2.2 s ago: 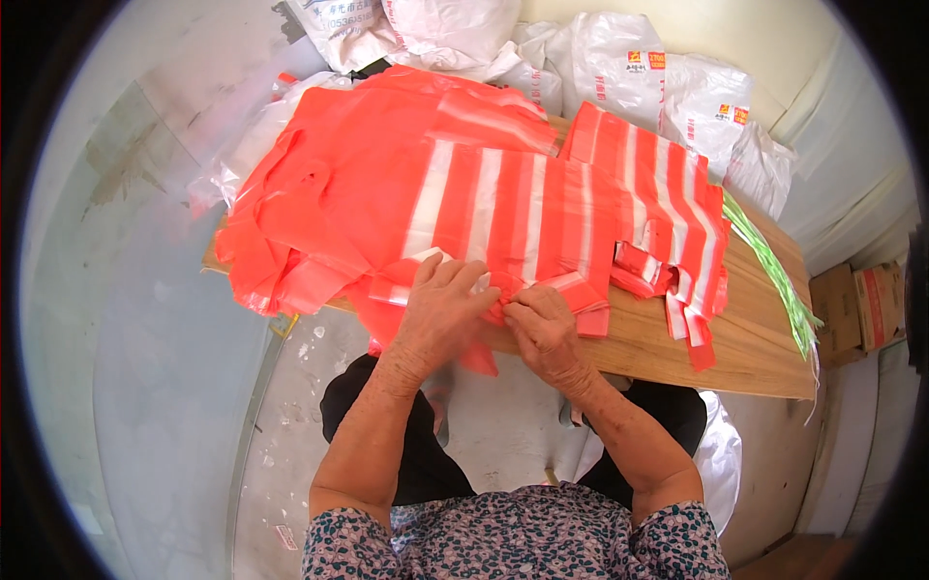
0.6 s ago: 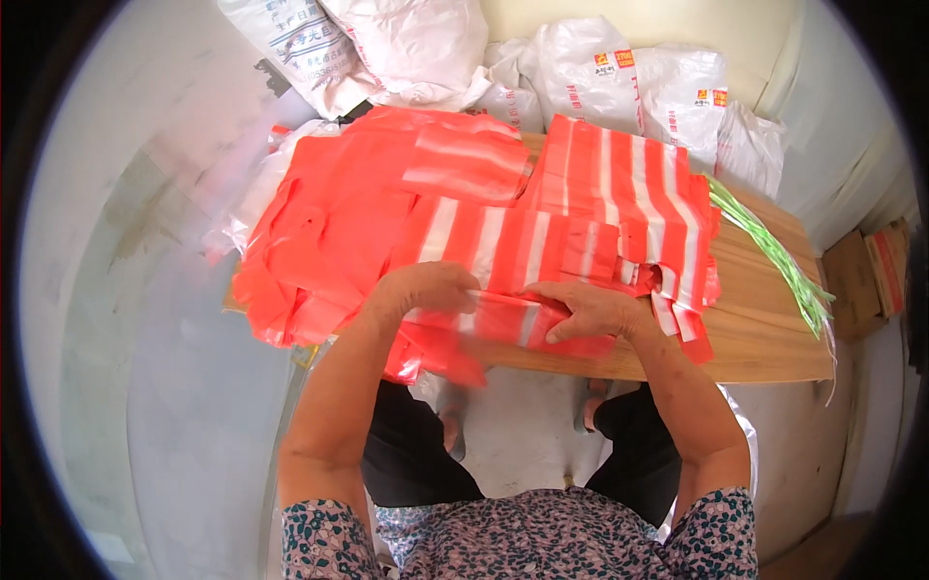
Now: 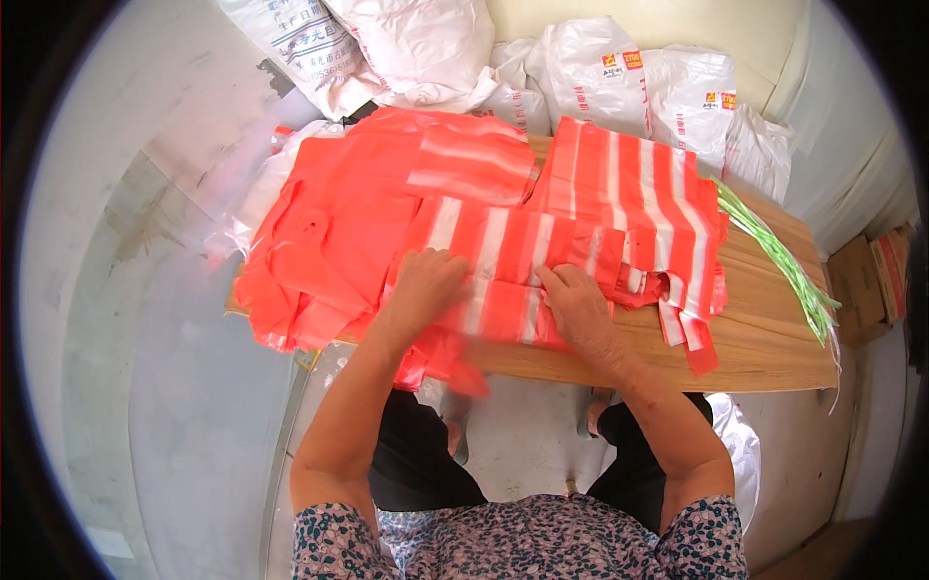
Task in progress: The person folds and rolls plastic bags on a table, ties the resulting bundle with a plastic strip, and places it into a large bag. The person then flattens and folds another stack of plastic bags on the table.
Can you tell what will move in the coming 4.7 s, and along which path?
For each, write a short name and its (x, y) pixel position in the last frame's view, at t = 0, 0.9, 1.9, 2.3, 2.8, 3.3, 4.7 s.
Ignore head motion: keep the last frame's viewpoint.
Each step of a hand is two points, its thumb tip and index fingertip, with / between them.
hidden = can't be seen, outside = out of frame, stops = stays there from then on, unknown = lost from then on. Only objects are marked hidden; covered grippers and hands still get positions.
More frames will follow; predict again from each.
red and white striped plastic bag bundle: (508, 275) (509, 307) (541, 334) (541, 328) stops
left hand: (463, 291)/(456, 278) (462, 368)/(470, 324) (448, 309)/(441, 306) (440, 286)/(430, 295) (436, 279)/(427, 286) (437, 279)/(430, 287) (500, 309)/(488, 280)
right hand: (547, 303)/(537, 278) (581, 366)/(553, 332) (635, 341)/(628, 338) (636, 316)/(635, 320) (632, 303)/(638, 313) (634, 303)/(637, 313) (570, 330)/(579, 297)

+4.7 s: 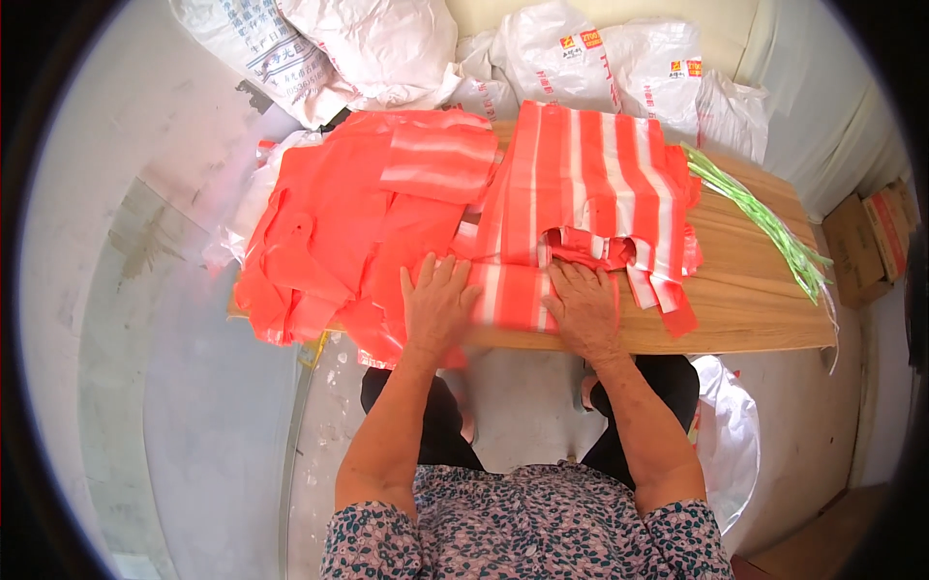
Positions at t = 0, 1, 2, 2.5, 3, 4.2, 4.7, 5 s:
red and white striped plastic bag bundle: (512, 297) (505, 299) (527, 326) (548, 350) (527, 341) (530, 375) (528, 371) (516, 372)
left hand: (475, 287)/(462, 261) (483, 284)/(467, 273) (527, 345)/(527, 322) (541, 365)/(542, 338) (525, 317)/(518, 287) (519, 348)/(528, 345) (525, 365)/(528, 354) (515, 375)/(514, 355)
right hand: (543, 301)/(549, 268) (548, 308)/(557, 303) (532, 323)/(544, 284) (582, 297)/(578, 271) (551, 376)/(537, 353) (558, 375)/(537, 386) (551, 415)/(539, 410) (569, 398)/(558, 392)

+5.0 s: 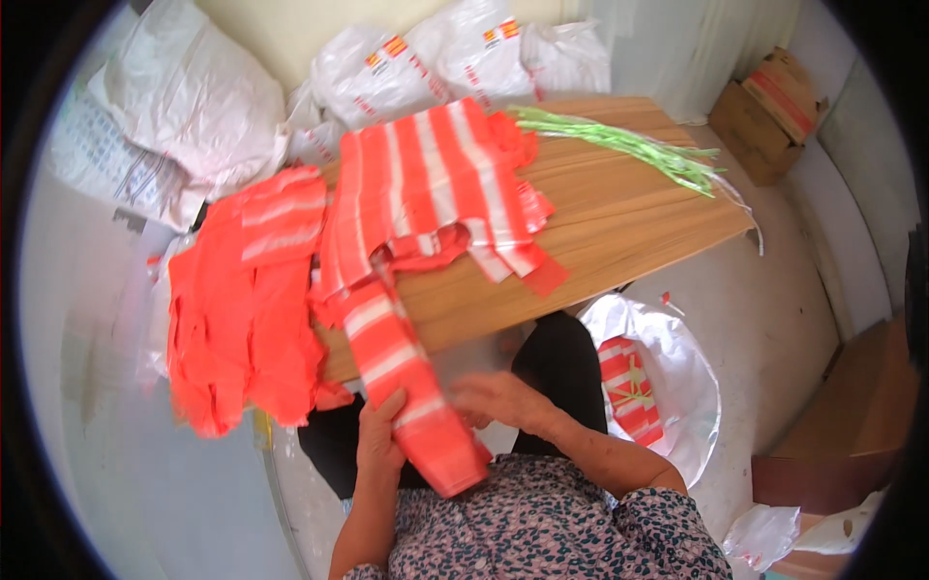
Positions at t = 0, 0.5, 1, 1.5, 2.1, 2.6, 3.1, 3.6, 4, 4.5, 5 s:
red and white striped plastic bag bundle: (408, 389) (389, 390) (378, 381) (356, 376) (379, 372) (373, 366) (380, 366) (476, 378) (468, 435) (431, 441) (413, 448)
bunch of green plastic strips: (617, 139) (617, 139) (617, 139) (611, 141) (607, 186) stops
white plastic tying strip: hidden hidden hidden hidden (628, 133) (620, 136) (632, 150) (546, 252) (413, 402) (476, 450) (360, 413)
left hand: (405, 392)/(402, 373) (390, 401)/(381, 378) (388, 403)/(379, 385) (380, 408)/(383, 397) (386, 404)/(375, 380) (383, 414)/(379, 398) (384, 404)/(377, 376) (438, 433)/(455, 379) (451, 460)/(465, 420) (425, 448)/(433, 410) (404, 456)/(414, 406)
right hand: (463, 395)/(456, 392) (631, 221)/(637, 211) (621, 173)/(640, 146) (626, 176)/(648, 141) (596, 215)/(617, 188) (600, 161)/(599, 147) (616, 146)/(618, 147) (486, 379)/(475, 368) (472, 407)/(464, 393) (491, 453)/(486, 450) (420, 434)/(418, 438)

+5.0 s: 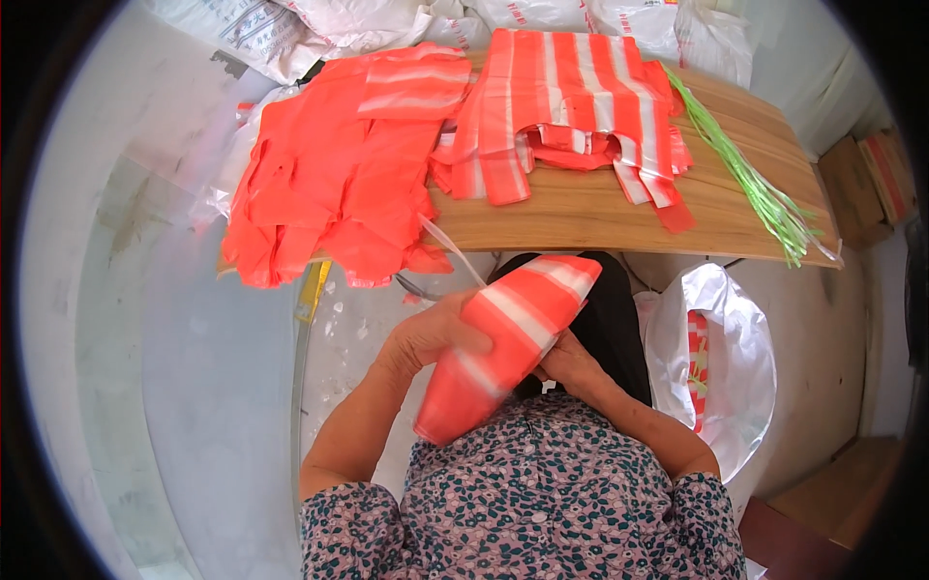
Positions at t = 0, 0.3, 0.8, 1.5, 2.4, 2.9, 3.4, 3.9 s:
red and white striped plastic bag bundle: (507, 341) (509, 342) (507, 335) (518, 327) (580, 303) (586, 323) stops
white plastic tying strip: (476, 278) (477, 276) (462, 281) (468, 311) (565, 282) (617, 285) (658, 281) (648, 295)
left hand: (493, 348)/(512, 300) (498, 346)/(517, 313) (496, 323)/(499, 305) (484, 309)/(485, 301) (568, 294)/(570, 292) (596, 272)/(599, 271) (633, 304)/(627, 295) (624, 298)/(625, 305)
right hand: (512, 331)/(507, 335) (518, 332)/(513, 333) (544, 367)/(540, 351) (563, 389)/(554, 375) (650, 305)/(643, 317) (622, 378)/(623, 368) (650, 273)/(640, 262) (639, 319)/(641, 305)

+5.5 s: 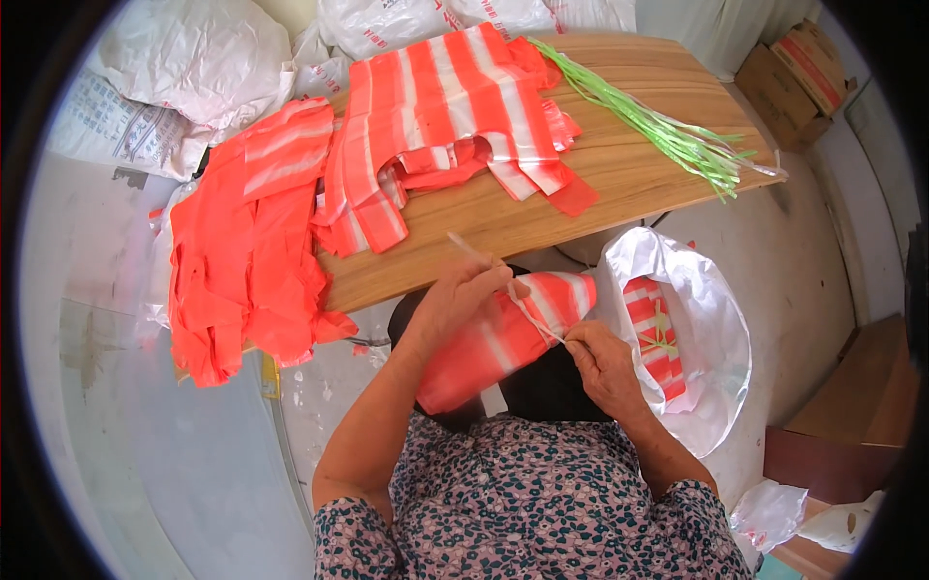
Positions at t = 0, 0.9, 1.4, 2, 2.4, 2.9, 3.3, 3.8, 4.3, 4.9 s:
white plastic tying strip: (534, 319) (540, 303) (542, 292) (533, 287) (533, 290) (529, 294) (531, 295) stops
left hand: (506, 273)/(506, 293) (529, 294)/(531, 298) (533, 294)/(525, 311) (534, 290)/(526, 289) (523, 302)/(519, 289) (525, 302)/(521, 290) (522, 304)/(521, 293) (522, 308)/(523, 294) (519, 303)/(518, 288) (528, 314)/(526, 303)
right hand: (572, 343)/(572, 339) (560, 310)/(567, 304) (565, 274)/(570, 255) (531, 301)/(539, 287) (532, 298)/(537, 293) (540, 299)/(540, 293) (537, 301)/(535, 308) (535, 309)/(534, 314) (537, 303)/(537, 299) (538, 301)/(533, 309)

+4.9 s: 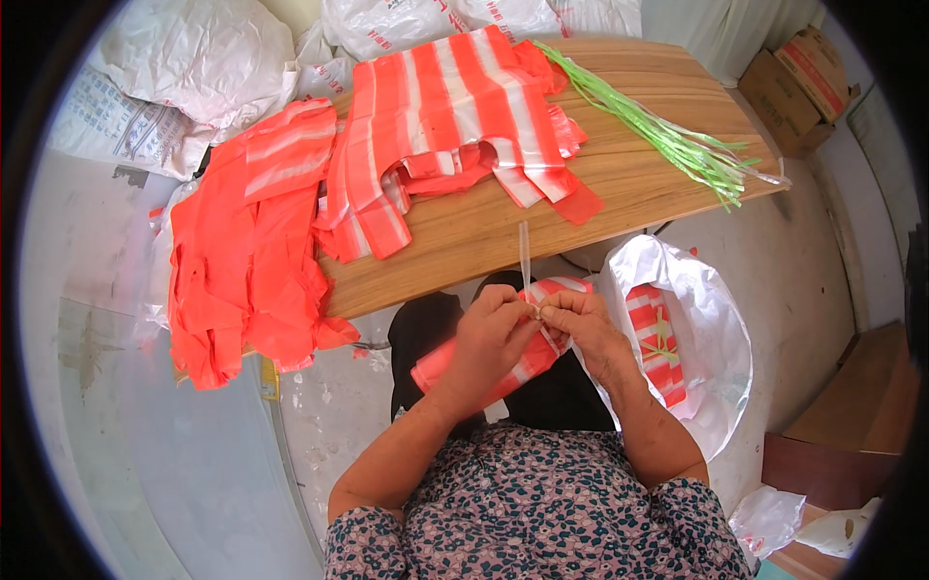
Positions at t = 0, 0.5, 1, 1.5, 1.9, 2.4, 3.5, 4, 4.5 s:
red and white striped plastic bag bundle: (509, 352) (509, 352) (509, 352) (508, 351) (536, 383) (478, 300) (441, 250) stops
white plastic tying strip: (534, 310) (533, 314) (530, 318) (534, 317) (564, 314) (501, 317) (453, 257) stops
left hand: (532, 322)/(531, 311) (527, 326)/(520, 323) (505, 335)/(500, 331) (497, 355)/(488, 304) (538, 351)/(544, 322) (415, 231)/(417, 194) (405, 236)/(395, 216) (413, 241)/(407, 218) (388, 250)/(380, 231)
right hand: (543, 309)/(538, 317) (550, 306)/(545, 304) (558, 303)/(557, 299) (549, 392)/(545, 374) (557, 388)/(540, 363) (582, 342)/(557, 290) (477, 230)/(479, 201) (507, 225)/(511, 198) (526, 226)/(530, 198)

